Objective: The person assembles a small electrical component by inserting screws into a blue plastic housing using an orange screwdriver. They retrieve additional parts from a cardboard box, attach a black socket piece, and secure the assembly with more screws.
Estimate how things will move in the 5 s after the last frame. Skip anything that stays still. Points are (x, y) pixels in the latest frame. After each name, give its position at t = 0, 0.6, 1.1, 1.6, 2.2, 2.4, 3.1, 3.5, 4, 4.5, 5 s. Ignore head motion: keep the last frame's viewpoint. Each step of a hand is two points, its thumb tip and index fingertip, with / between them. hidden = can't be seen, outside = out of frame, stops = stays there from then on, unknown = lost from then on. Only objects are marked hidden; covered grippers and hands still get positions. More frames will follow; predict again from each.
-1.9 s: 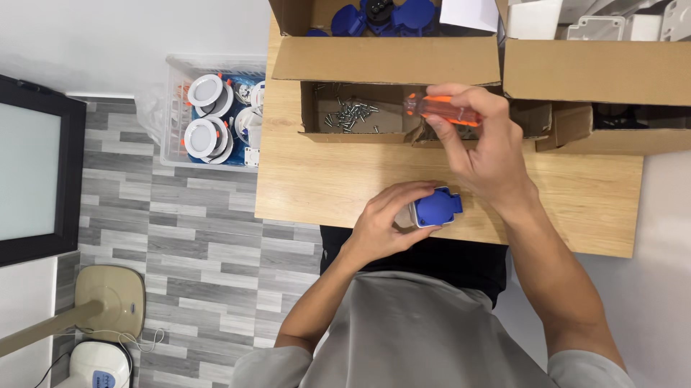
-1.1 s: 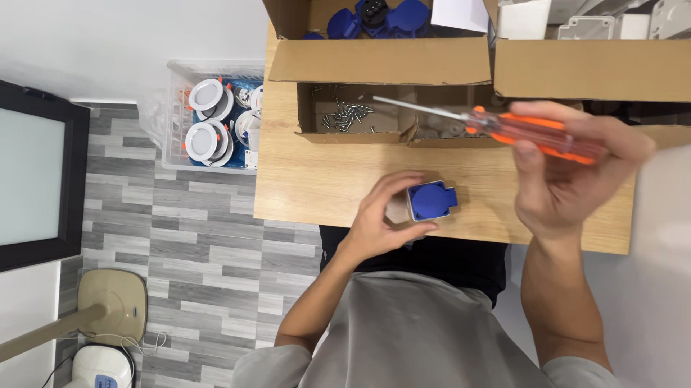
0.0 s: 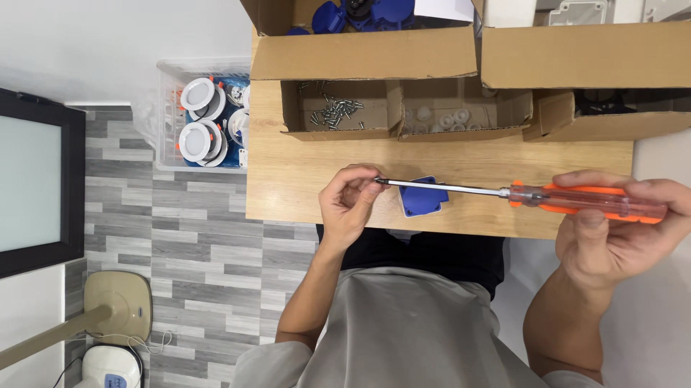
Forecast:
orange-handled screwdriver: (534, 196) (536, 199) (550, 202) (567, 211) (558, 148) (539, 151) (500, 139) (494, 150) (491, 152) (496, 159) (491, 163)
small silver screw: (375, 180) (381, 186) (389, 198) (409, 212) (444, 177) stops
left hand: (379, 186)/(376, 175) (380, 189)/(380, 185) (388, 200)/(390, 196) (413, 216)/(411, 209) (438, 216)/(423, 181) stops
right hand: (593, 212)/(639, 194) (597, 210)/(640, 191) (604, 212)/(647, 190) (631, 223)/(598, 186) (598, 151)/(654, 84) (565, 159)/(607, 91) (455, 148)/(494, 89) (493, 168)/(483, 109) (466, 166)/(482, 118) (467, 178)/(487, 124) (465, 177)/(480, 127)

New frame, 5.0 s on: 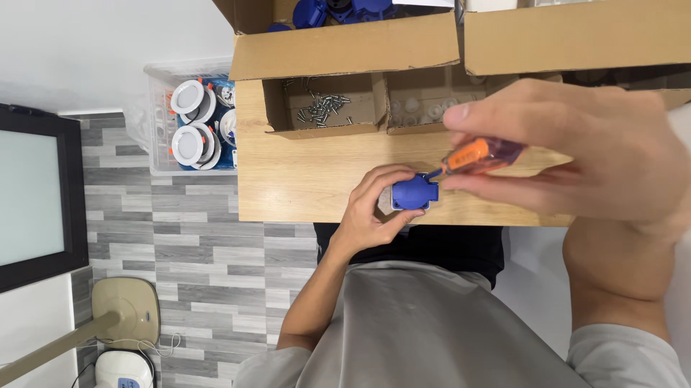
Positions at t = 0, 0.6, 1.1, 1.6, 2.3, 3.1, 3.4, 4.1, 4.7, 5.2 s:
orange-handled screwdriver: (469, 157) (475, 169) (471, 169) (476, 190) (473, 175) (472, 177) (470, 176) (475, 175) (471, 176) (475, 180)
right hand: (445, 172)/(455, 121) (500, 178)/(448, 144) (427, 178)/(455, 129) (496, 205)/(456, 169) (420, 183)/(479, 137) (471, 197)/(469, 141) (421, 188)/(464, 142) (480, 191)/(474, 139) (500, 183)/(457, 158) (463, 189)/(468, 163)

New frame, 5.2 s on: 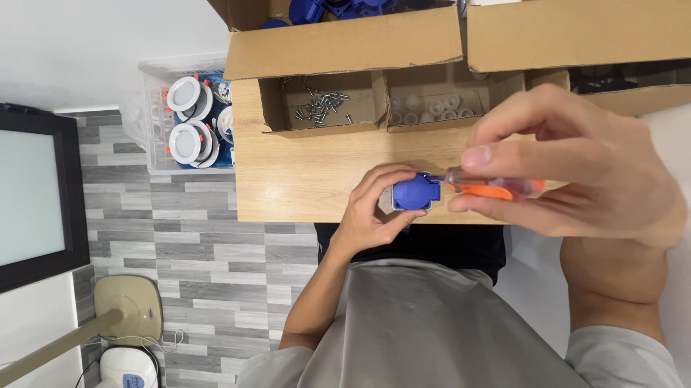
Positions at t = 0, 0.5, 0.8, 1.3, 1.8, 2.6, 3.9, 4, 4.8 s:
orange-handled screwdriver: (477, 183) (472, 189) (472, 196) (465, 199) (464, 185) (426, 124) (385, 104) (396, 111) (481, 148)
left hand: (426, 213)/(413, 175) (426, 212)/(413, 175) (426, 213)/(413, 176) (423, 212)/(412, 176) (436, 214)/(410, 179) (433, 215)/(409, 178) (429, 212)/(411, 178) (429, 212)/(411, 179) (388, 203)/(374, 168)
right hand: (464, 192)/(470, 166) (516, 185)/(461, 174) (480, 193)/(466, 181) (421, 205)/(452, 184) (423, 183)/(492, 160) (456, 139)/(505, 128) (392, 114)/(406, 98) (416, 120)/(436, 106) (518, 171)/(555, 164)

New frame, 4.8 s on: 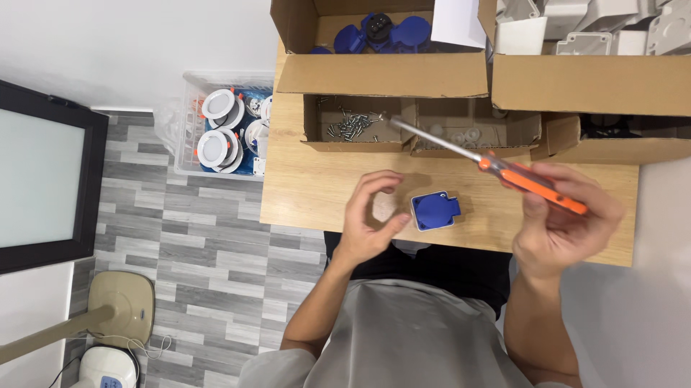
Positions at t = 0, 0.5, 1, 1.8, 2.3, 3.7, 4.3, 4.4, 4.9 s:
orange-handled screwdriver: (501, 169) (519, 212) (523, 221) (531, 224) (529, 223) (599, 225) (553, 204) (542, 205) (526, 210)
small silver screw: (383, 116) (382, 183) (388, 197) (393, 203) (392, 205) (451, 223) (456, 216) stops
left hand: (409, 213)/(399, 181) (388, 198)/(377, 169) (396, 199)/(398, 189) (390, 203)/(390, 200) (393, 207)/(393, 205) (427, 233)/(440, 186) (431, 234)/(444, 192) stops
right hand: (533, 191)/(566, 188) (577, 228)/(600, 217) (582, 236)/(601, 224) (594, 237)/(612, 224) (592, 237)/(610, 223) outside/(645, 206) (582, 221)/(619, 153) (569, 222)/(595, 155) (498, 204)/(540, 168)

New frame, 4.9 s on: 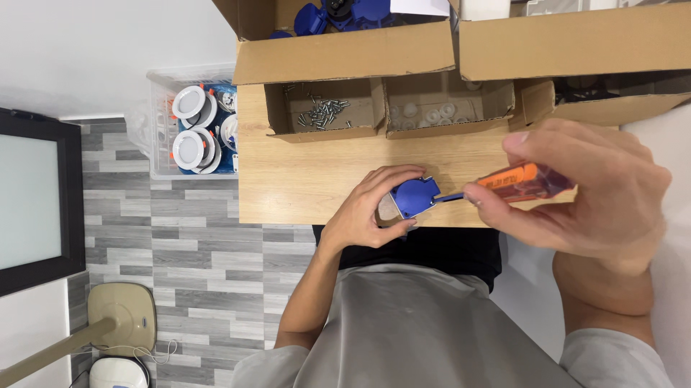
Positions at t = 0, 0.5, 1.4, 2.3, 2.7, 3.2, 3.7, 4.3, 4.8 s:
orange-handled screwdriver: (501, 188) (496, 200) (490, 200) (492, 214) (490, 219) (485, 223) (485, 226) (481, 224) (485, 217)
right hand: (473, 184)/(512, 141) (524, 215)/(509, 174) (460, 222)/(498, 171) (433, 217)/(487, 187) (519, 234)/(477, 212) (463, 234)/(476, 198) (465, 239)/(475, 212) (475, 235)/(476, 219) (438, 250)/(470, 208)

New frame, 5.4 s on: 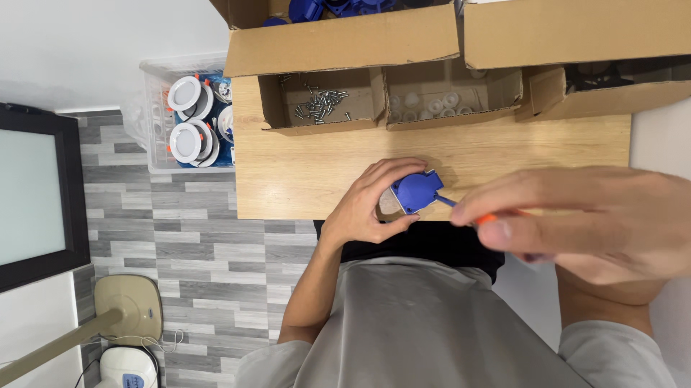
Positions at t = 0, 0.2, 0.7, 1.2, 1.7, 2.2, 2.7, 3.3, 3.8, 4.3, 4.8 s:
orange-handled screwdriver: (488, 224) (488, 211) (489, 218) (487, 229) (476, 221) (476, 199) (473, 196) (558, 153) (406, 109) (371, 95) (411, 103)
left hand: (419, 216)/(424, 168) (421, 216)/(424, 168) (419, 216)/(424, 168) (421, 217)/(424, 168) (421, 217)/(424, 170) (424, 225)/(417, 173) (425, 221)/(408, 170) stops
right hand: (535, 219)/(494, 227) (464, 231)/(473, 192) (478, 229)/(473, 209) (550, 220)/(482, 229) (465, 230)/(474, 208) (432, 216)/(493, 188) (429, 208)/(507, 201) (565, 144)/(586, 167) (416, 120)/(455, 107) (367, 100)/(392, 88) (418, 111)/(460, 98)

